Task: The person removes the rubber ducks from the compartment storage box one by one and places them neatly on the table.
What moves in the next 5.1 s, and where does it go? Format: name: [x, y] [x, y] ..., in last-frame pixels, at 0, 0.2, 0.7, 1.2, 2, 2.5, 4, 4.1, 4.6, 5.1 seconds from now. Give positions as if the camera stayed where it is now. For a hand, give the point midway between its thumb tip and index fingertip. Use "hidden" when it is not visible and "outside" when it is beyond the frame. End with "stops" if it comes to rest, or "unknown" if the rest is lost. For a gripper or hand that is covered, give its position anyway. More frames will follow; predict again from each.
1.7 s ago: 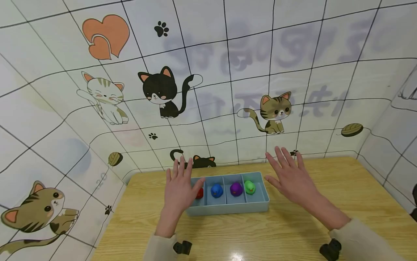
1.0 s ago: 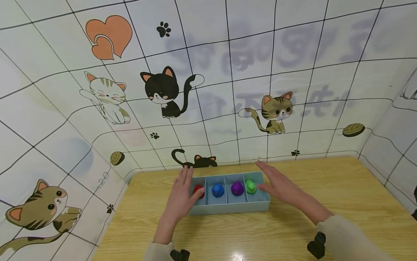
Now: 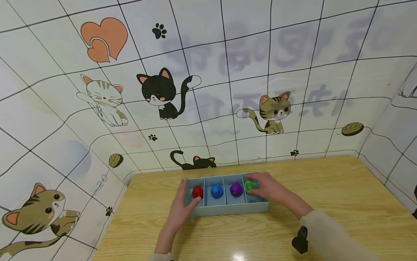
green rubber duck: [250, 186] [250, 187] [250, 187] [250, 189] [250, 191] [252, 184] [274, 192] stops
right hand: [249, 186] [249, 186] [250, 187] [250, 188] [250, 189] [255, 184] [277, 191] [276, 191] [275, 181] [245, 174]

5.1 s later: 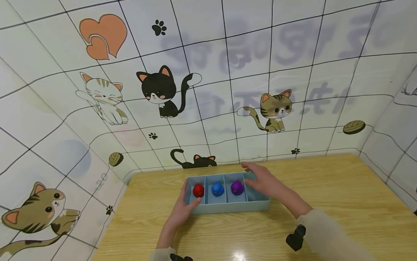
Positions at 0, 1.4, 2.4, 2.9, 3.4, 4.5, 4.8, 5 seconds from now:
purple rubber duck: [237, 188] [236, 189] [235, 190] [234, 190] [234, 189] [269, 176] [279, 178] [285, 180]
right hand: [245, 173] [236, 186] [236, 189] [236, 189] [236, 187] [272, 177] [283, 180] [289, 182]

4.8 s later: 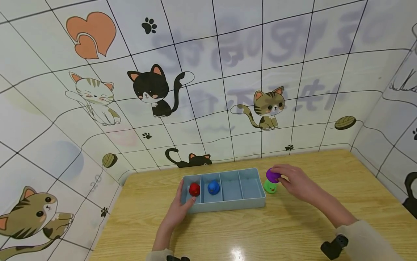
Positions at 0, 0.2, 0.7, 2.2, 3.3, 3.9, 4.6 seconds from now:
purple rubber duck: [273, 175] [279, 177] [284, 184] hidden [285, 186] stops
right hand: [277, 176] [283, 178] [287, 184] [264, 174] [221, 184] [209, 185] [214, 189]

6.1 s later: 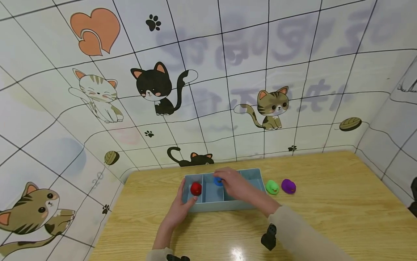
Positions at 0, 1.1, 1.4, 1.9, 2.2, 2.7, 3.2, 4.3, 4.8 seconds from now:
blue rubber duck: [219, 181] [263, 175] [274, 176] [293, 176] [300, 179] [304, 185] [304, 185] hidden [304, 184]
right hand: [221, 178] [266, 174] [277, 176] [298, 176] [304, 180] [307, 185] [308, 187] [267, 175] [236, 176]

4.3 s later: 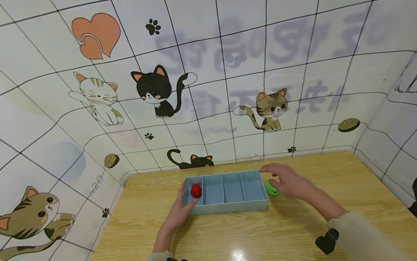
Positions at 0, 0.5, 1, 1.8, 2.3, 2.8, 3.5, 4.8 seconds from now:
red rubber duck: [196, 191] [196, 191] [196, 191] [195, 190] [195, 192] [194, 193] [192, 194] [223, 178]
right hand: [267, 177] [236, 178] [208, 182] [195, 187] [196, 191] [194, 191] [192, 192] [225, 179]

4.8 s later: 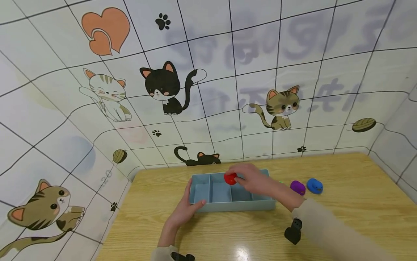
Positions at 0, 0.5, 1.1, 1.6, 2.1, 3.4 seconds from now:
red rubber duck: [231, 178] [246, 174] [275, 169] [295, 167] [312, 170] [331, 183]
right hand: [233, 178] [250, 175] [279, 170] [299, 169] [317, 172] [337, 184]

